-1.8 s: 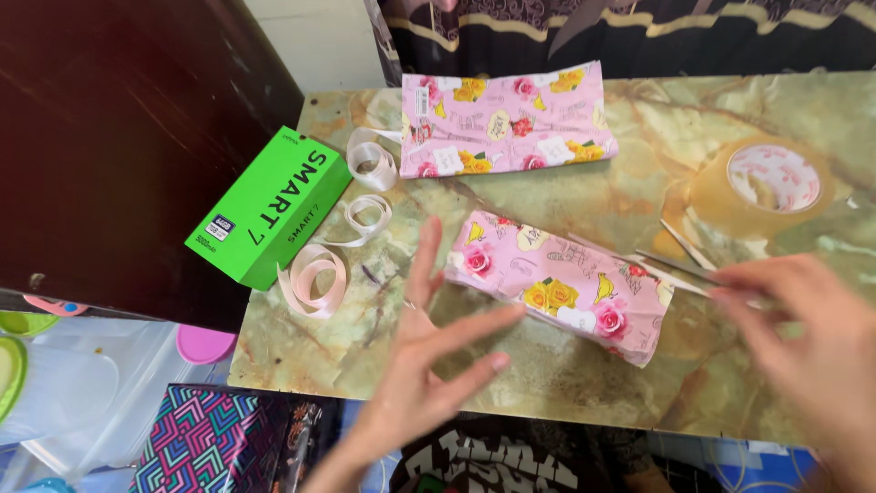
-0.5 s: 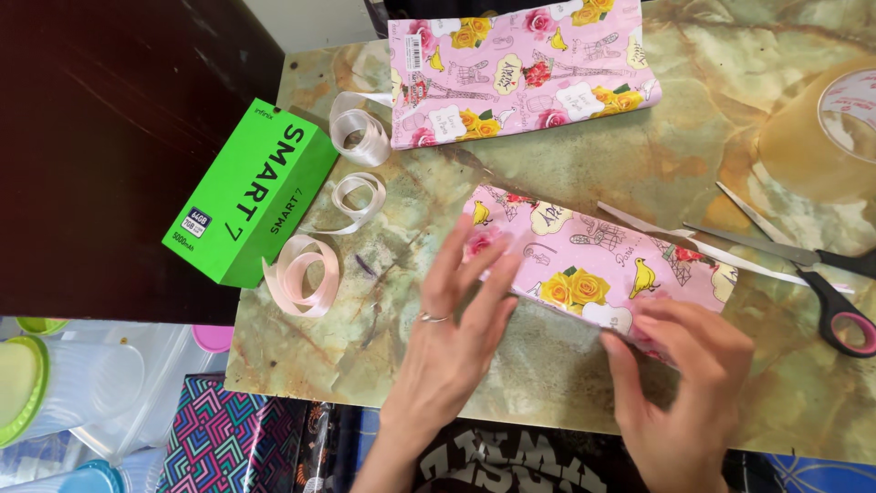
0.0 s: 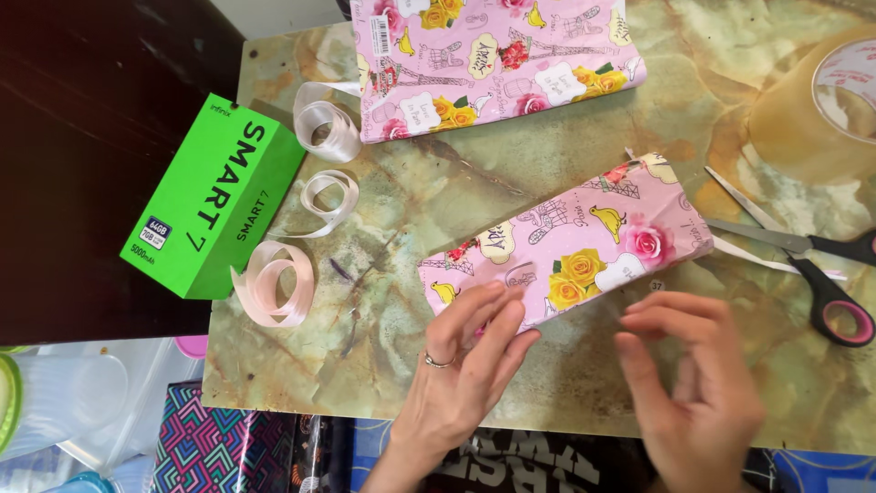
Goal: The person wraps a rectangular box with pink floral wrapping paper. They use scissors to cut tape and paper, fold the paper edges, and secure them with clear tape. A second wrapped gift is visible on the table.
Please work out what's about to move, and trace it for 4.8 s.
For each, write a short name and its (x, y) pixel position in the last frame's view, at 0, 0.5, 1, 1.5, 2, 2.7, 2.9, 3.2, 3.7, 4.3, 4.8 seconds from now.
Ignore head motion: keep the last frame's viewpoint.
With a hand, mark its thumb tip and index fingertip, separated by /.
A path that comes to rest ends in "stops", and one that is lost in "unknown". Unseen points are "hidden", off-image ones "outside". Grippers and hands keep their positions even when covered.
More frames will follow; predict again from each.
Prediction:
scissors with black and pink handles: (797, 248) (797, 248) (797, 248) (797, 248) (797, 248) (809, 245) (813, 245) (839, 256) outside (636, 377) (604, 395)
left hand: (528, 334)/(515, 305) (516, 338)/(513, 321) (524, 336)/(500, 313) (523, 342)/(507, 314) (525, 341)/(504, 315) (542, 374)/(534, 357) (536, 379)/(511, 324) (532, 367)/(474, 274) (538, 377)/(493, 285) (536, 401)/(484, 292) (539, 439)/(470, 270)
right hand: (620, 331)/(639, 314) (566, 330)/(581, 317) (550, 327)/(568, 317) (547, 328)/(568, 309) (571, 333)/(570, 313) (817, 321)/(819, 267) (868, 304)/(850, 235) outside outside (615, 444)/(641, 356) (613, 468)/(616, 383)

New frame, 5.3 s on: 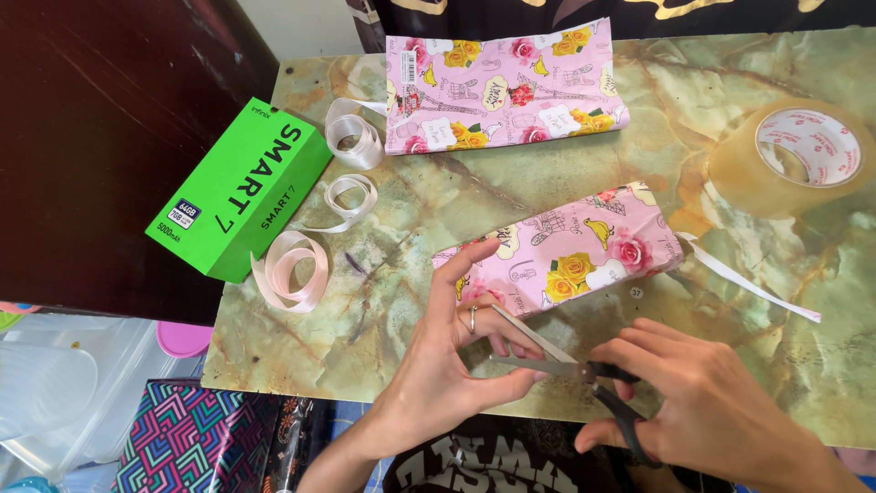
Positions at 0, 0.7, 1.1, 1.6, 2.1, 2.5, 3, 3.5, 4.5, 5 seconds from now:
scissors with black and pink handles: (583, 373) (607, 370) (589, 384) (720, 374) (740, 281) (754, 288) stops
left hand: (531, 377)/(484, 242) (491, 344)/(427, 240) (543, 377)/(493, 255) (523, 374)/(434, 267) (536, 358)/(477, 244) (531, 374)/(474, 263) (537, 354)/(511, 335) (512, 329)/(493, 314) (513, 331)/(483, 290) (512, 331)/(492, 298)
right hand: (582, 434)/(601, 363) (616, 395)/(639, 346) (648, 406)/(630, 351) (685, 386)/(734, 334) (720, 330)/(748, 290) (579, 348)/(588, 328) (568, 346)/(577, 341) (559, 325)/(560, 323) (543, 330)/(540, 322) (531, 320)/(542, 322)

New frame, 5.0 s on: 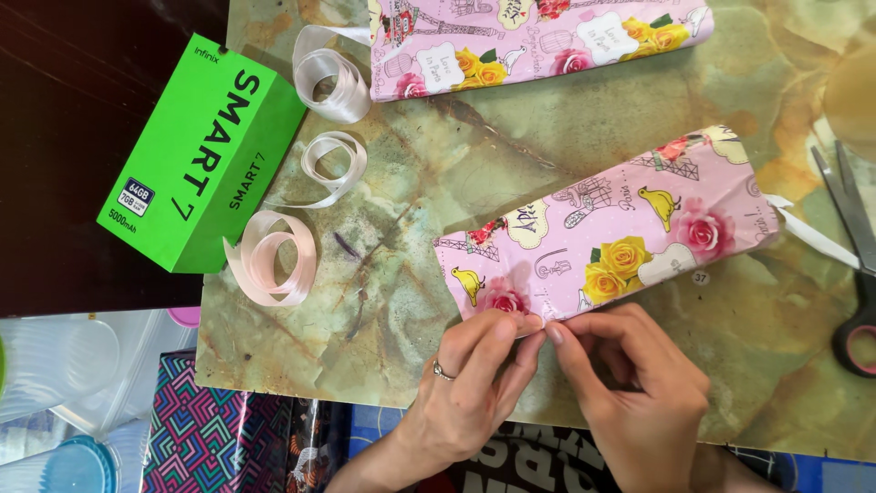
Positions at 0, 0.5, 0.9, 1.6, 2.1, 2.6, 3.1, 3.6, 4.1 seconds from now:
box wrapped in pink floral paper: (605, 230) (608, 238) (570, 243) (554, 230) (546, 230) (547, 229) (550, 228) (571, 222) (606, 252)
left hand: (536, 341)/(506, 319) (541, 357)/(555, 370) (506, 300)/(481, 256) (580, 339)/(544, 274) (564, 355)/(511, 258) (556, 342)/(515, 266) (524, 337)/(475, 267) (491, 303)/(418, 236) (618, 400)/(553, 300)
right hand: (560, 325)/(574, 328) (599, 309)/(634, 300) (662, 337)/(680, 301) (625, 346)/(645, 312) (596, 333)/(603, 286) (599, 323)/(607, 285) (585, 340)/(613, 280) (536, 345)/(530, 289) (757, 317)/(718, 241)

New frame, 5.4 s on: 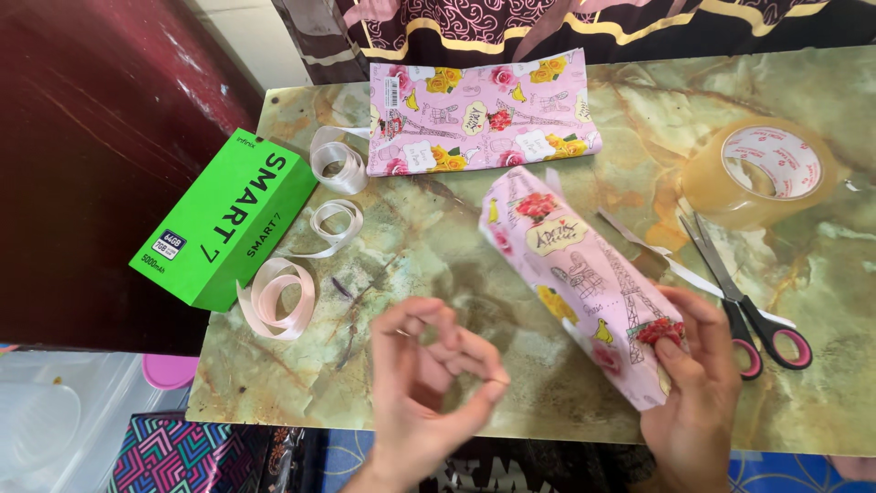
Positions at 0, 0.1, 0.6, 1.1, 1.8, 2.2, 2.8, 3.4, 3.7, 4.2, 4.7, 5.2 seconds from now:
box wrapped in pink floral paper: (582, 281) (592, 277) (553, 277) (522, 302) (522, 294) (519, 280) (520, 268) (535, 279) (539, 280) (527, 279) stops
scissors with black and pink handles: (731, 292) (731, 292) (731, 292) (731, 292) (731, 292) (731, 292) (731, 292) (731, 292) (745, 310) (792, 347) (670, 342) (667, 366)
left hand: (498, 390)/(435, 305) (456, 377)/(392, 293) (391, 318)/(318, 275) (419, 305)/(374, 264) (517, 348)/(467, 274) (537, 362)/(502, 285) (531, 356)/(519, 296) (544, 354)/(511, 270) (550, 363)/(510, 272) (551, 384)/(527, 303) (552, 382)/(533, 304) (551, 383)/(558, 361)
right hand: (666, 343)/(669, 290) (661, 341)/(675, 289) (582, 348)/(597, 303) (568, 393)/(564, 342) (602, 390)/(579, 366) (559, 358)/(551, 325) (565, 349)/(548, 310) (753, 371)/(771, 338) (765, 376)/(783, 342) (720, 381)/(745, 350) (586, 379)/(599, 340) (575, 373)/(597, 342)

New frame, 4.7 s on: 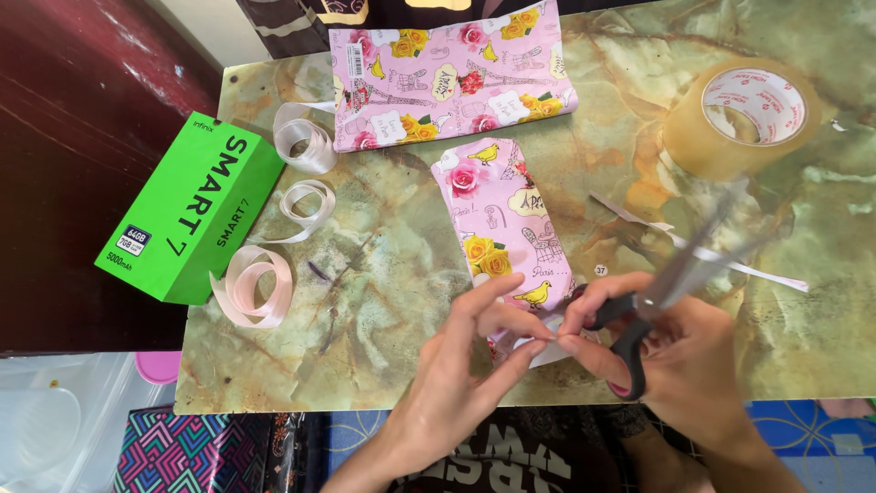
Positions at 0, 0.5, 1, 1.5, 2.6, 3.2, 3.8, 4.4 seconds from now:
scissors with black and pink handles: (652, 301) (649, 327) (607, 356) (582, 361) (567, 377) (722, 243) (694, 229) (694, 229)
left hand: (535, 351)/(510, 273) (535, 352)/(540, 329) (482, 341)/(486, 312) (490, 361)/(508, 338) (505, 388)/(524, 363) (510, 388)/(536, 315) (535, 399)/(557, 344) (516, 334)/(498, 258)
right hand: (571, 345)/(583, 305) (559, 340)/(579, 306) (610, 425)/(603, 341) (612, 424)/(603, 353) (587, 434)/(581, 372) (690, 287)/(744, 231) (583, 350)/(569, 325) (599, 345)/(616, 329)

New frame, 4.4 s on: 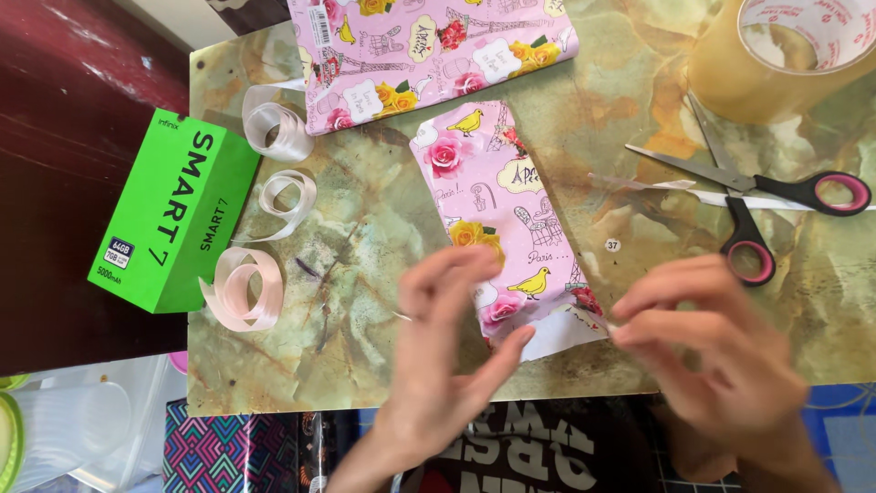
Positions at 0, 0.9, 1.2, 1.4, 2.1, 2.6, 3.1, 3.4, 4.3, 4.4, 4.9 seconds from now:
box wrapped in pink floral paper: (501, 225) (482, 221) (471, 222) (469, 220) (468, 210) (464, 210) (466, 209) (474, 207) stops
left hand: (519, 329)/(486, 251) (531, 297)/(530, 238) (535, 286)/(535, 227) (538, 278)/(534, 220) (540, 271)/(533, 215) (536, 269)/(530, 214) (528, 278)/(518, 217) (530, 277)/(515, 216) (520, 284)/(498, 216) (521, 307)/(488, 243) (522, 368)/(494, 292)
right hand: (617, 339)/(636, 324) (567, 298)/(571, 285) (568, 290)/(570, 271) (578, 292)/(575, 274) (568, 278)/(563, 257) (586, 279)/(577, 253) (566, 267)/(562, 254) (585, 266)/(566, 233) (703, 252)/(737, 196) (749, 257)/(783, 195) (567, 358)/(572, 331)

